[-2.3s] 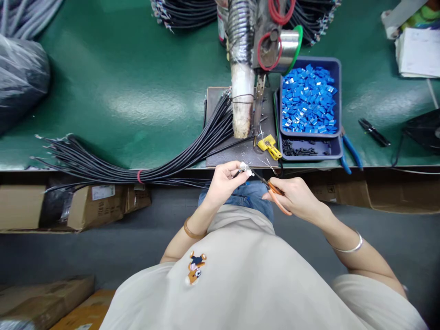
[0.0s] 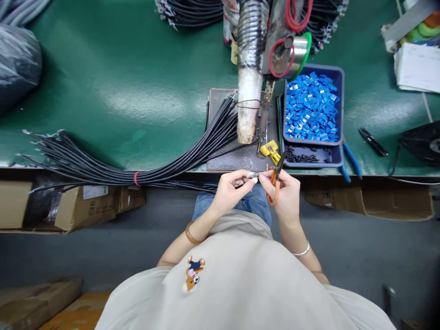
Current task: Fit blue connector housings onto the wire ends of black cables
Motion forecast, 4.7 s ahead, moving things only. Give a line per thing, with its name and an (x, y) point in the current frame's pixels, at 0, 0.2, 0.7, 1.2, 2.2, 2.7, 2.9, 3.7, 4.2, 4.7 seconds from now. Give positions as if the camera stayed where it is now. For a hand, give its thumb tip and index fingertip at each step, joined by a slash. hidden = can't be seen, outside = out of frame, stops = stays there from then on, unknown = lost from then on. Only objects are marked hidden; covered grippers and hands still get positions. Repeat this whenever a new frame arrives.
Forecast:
orange-handled scissors: (276, 177) (275, 176) (343, 167) (347, 163) (355, 153) stops
black cable with foil-wrapped end: (245, 179) (247, 175) (247, 173) (247, 170) (249, 167) (252, 173) (251, 177) (231, 175) (242, 164) (248, 162)
blue connector housing: hidden hidden hidden hidden hidden hidden hidden hidden (322, 127) (265, 165)
left hand: (258, 181)/(256, 180) (260, 183)/(255, 178) (258, 179)/(255, 177) (260, 176)/(254, 177) (260, 174)/(254, 176) (260, 182)/(256, 181) (258, 184)/(255, 184) (237, 177)/(231, 176) (254, 167)/(247, 170) (258, 168)/(252, 171)
right hand: (259, 176)/(259, 179) (259, 178)/(260, 181) (330, 163)/(326, 156) (352, 150)/(357, 140) (268, 174)/(261, 168) (266, 178)/(261, 174) (261, 180)/(257, 177) (310, 134)/(313, 135) (320, 124)/(324, 124) (269, 173)/(264, 172)

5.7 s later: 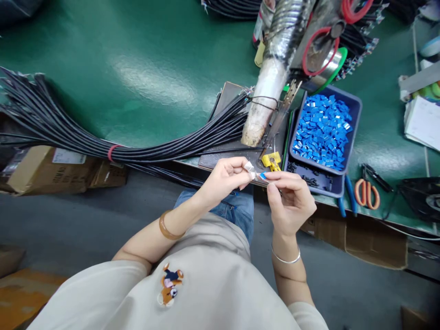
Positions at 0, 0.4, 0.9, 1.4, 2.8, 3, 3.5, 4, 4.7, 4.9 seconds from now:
black cable with foil-wrapped end: (247, 168) (247, 166) (248, 164) (249, 160) (249, 162) (249, 161) (249, 159) (248, 158) (247, 164) (247, 164)
blue connector housing: (263, 176) (265, 171) (259, 166) (259, 162) (260, 164) (260, 163) (259, 163) (258, 162) (259, 173) (261, 172)
left hand: (257, 176)/(249, 179) (260, 173)/(250, 177) (260, 167)/(249, 174) (261, 164)/(252, 168) (259, 168)/(251, 173) (260, 167)/(251, 171) (260, 164)/(252, 168) (259, 162)/(251, 168) (256, 176)/(250, 174) (256, 177)/(250, 173)
right hand: (267, 185)/(271, 186) (269, 182)/(273, 182) (262, 180)/(262, 183) (263, 175)/(263, 179) (264, 174)/(265, 179) (264, 173)/(265, 178) (263, 172)/(264, 177) (263, 173)/(264, 179) (260, 184)/(261, 185) (263, 181)/(263, 180)

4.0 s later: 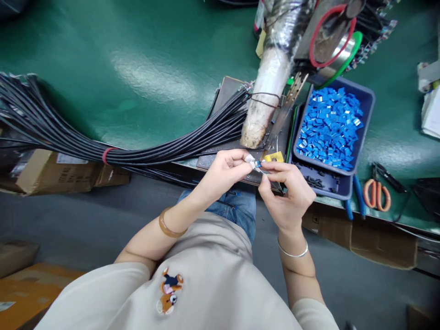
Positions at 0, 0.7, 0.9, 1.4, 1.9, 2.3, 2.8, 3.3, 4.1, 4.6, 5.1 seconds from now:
black cable with foil-wrapped end: (248, 160) (247, 166) (247, 167) (248, 163) (249, 160) (249, 163) (246, 175) (247, 174) (246, 170) (248, 164) (249, 161)
blue connector housing: (258, 164) (260, 176) (262, 175) (260, 170) (263, 166) (261, 171) (261, 185) (259, 185) (258, 177) (263, 170) (263, 167)
left hand: (259, 164)/(251, 171) (256, 179)/(250, 177) (257, 180)/(251, 176) (257, 172)/(255, 171) (258, 169)/(255, 168) (257, 174)/(254, 173) (258, 188)/(249, 185) (256, 188)/(250, 186) (255, 180)/(251, 180) (257, 173)/(253, 176) (256, 170)/(255, 172)
right hand: (265, 176)/(265, 183) (262, 187)/(262, 189) (264, 184)/(264, 184) (265, 175)/(262, 177) (265, 174)/(262, 177) (264, 179)/(261, 181) (269, 184)/(270, 187) (261, 188)/(259, 190) (263, 179)/(261, 181) (263, 176)/(264, 179) (264, 173)/(264, 177)

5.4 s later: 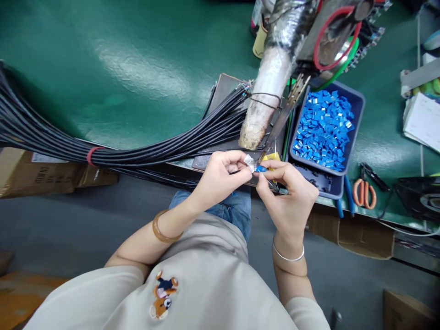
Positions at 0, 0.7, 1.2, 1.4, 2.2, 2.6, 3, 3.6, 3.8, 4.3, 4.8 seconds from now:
black cable with foil-wrapped end: (246, 162) (246, 165) (245, 165) (246, 164) (250, 205) (234, 192) (252, 208) (242, 191) (242, 190) (247, 203) (243, 186)
blue connector housing: (261, 169) (262, 170) (260, 169) (262, 168) (268, 213) (251, 189) (270, 208) (260, 189) (260, 188) (270, 209) (259, 190)
left hand: (253, 172)/(251, 175) (255, 174)/(253, 176) (254, 173)/(252, 175) (254, 172)/(252, 175) (246, 205)/(249, 207) (239, 198)/(233, 200) (247, 210)/(247, 210) (253, 196)/(241, 206) (255, 194)/(236, 206) (254, 206)/(250, 210) (253, 196)/(247, 197)
right hand: (261, 176)/(262, 180) (260, 176)/(262, 181) (260, 173)/(260, 179) (260, 174)/(260, 179) (340, 194)/(333, 205) (291, 196)/(296, 199) (298, 201)/(302, 207) (265, 187)/(270, 191) (264, 184)/(268, 190) (302, 189)/(307, 193) (260, 182)/(265, 187)

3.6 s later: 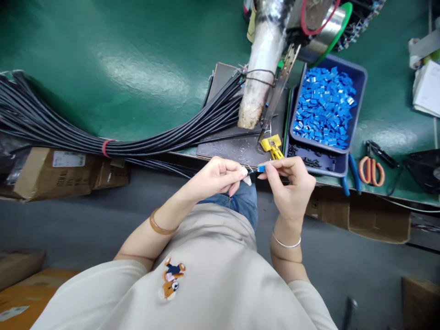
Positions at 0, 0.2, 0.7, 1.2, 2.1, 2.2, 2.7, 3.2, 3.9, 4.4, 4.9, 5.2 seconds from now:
black cable with foil-wrapped end: (245, 171) (245, 169) (250, 183) (245, 167) (243, 172) (243, 171) (244, 173) (240, 157) (246, 147) stops
blue connector housing: (261, 169) (262, 168) (272, 186) (261, 170) (259, 169) (262, 164) (260, 172) (257, 159) (260, 147) (262, 144) (263, 143) (261, 147)
left hand: (255, 173)/(245, 186) (256, 171)/(239, 186) (257, 185)/(254, 190) (255, 175)/(250, 178) (254, 176)/(250, 179) (253, 174)/(250, 178) (253, 181)/(249, 186) (254, 163)/(249, 166) (257, 152)/(255, 154) (256, 148)/(255, 151) (256, 147)/(257, 151) (255, 150)/(256, 154)
right hand: (267, 166)/(271, 169) (265, 164)/(270, 169) (302, 162)/(307, 166) (262, 162)/(267, 167) (259, 170)/(259, 173) (265, 168)/(265, 172) (257, 180)/(257, 186) (281, 169)/(286, 164) (264, 161)/(266, 162) stops

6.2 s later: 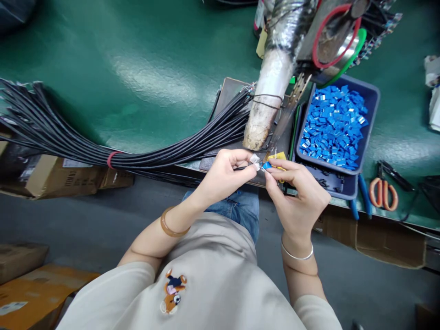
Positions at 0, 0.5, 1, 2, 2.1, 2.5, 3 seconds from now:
black cable with foil-wrapped end: (251, 162) (252, 163) (252, 164) (252, 164) (250, 169) (250, 185) (247, 175)
blue connector housing: (267, 166) (266, 167) (266, 167) (266, 169) (269, 173) (270, 181) (265, 176)
left hand: (261, 167)/(258, 174) (260, 170)/(258, 176) (261, 168)/(256, 174) (261, 171)/(254, 177) (259, 177)/(254, 181) (255, 188)/(254, 194) (260, 178)/(258, 183)
right hand: (269, 176)/(269, 179) (269, 178)/(269, 182) (268, 176)/(268, 179) (269, 176)/(269, 180) (277, 177)/(277, 178) (265, 189)/(264, 189) (301, 189)/(313, 182)

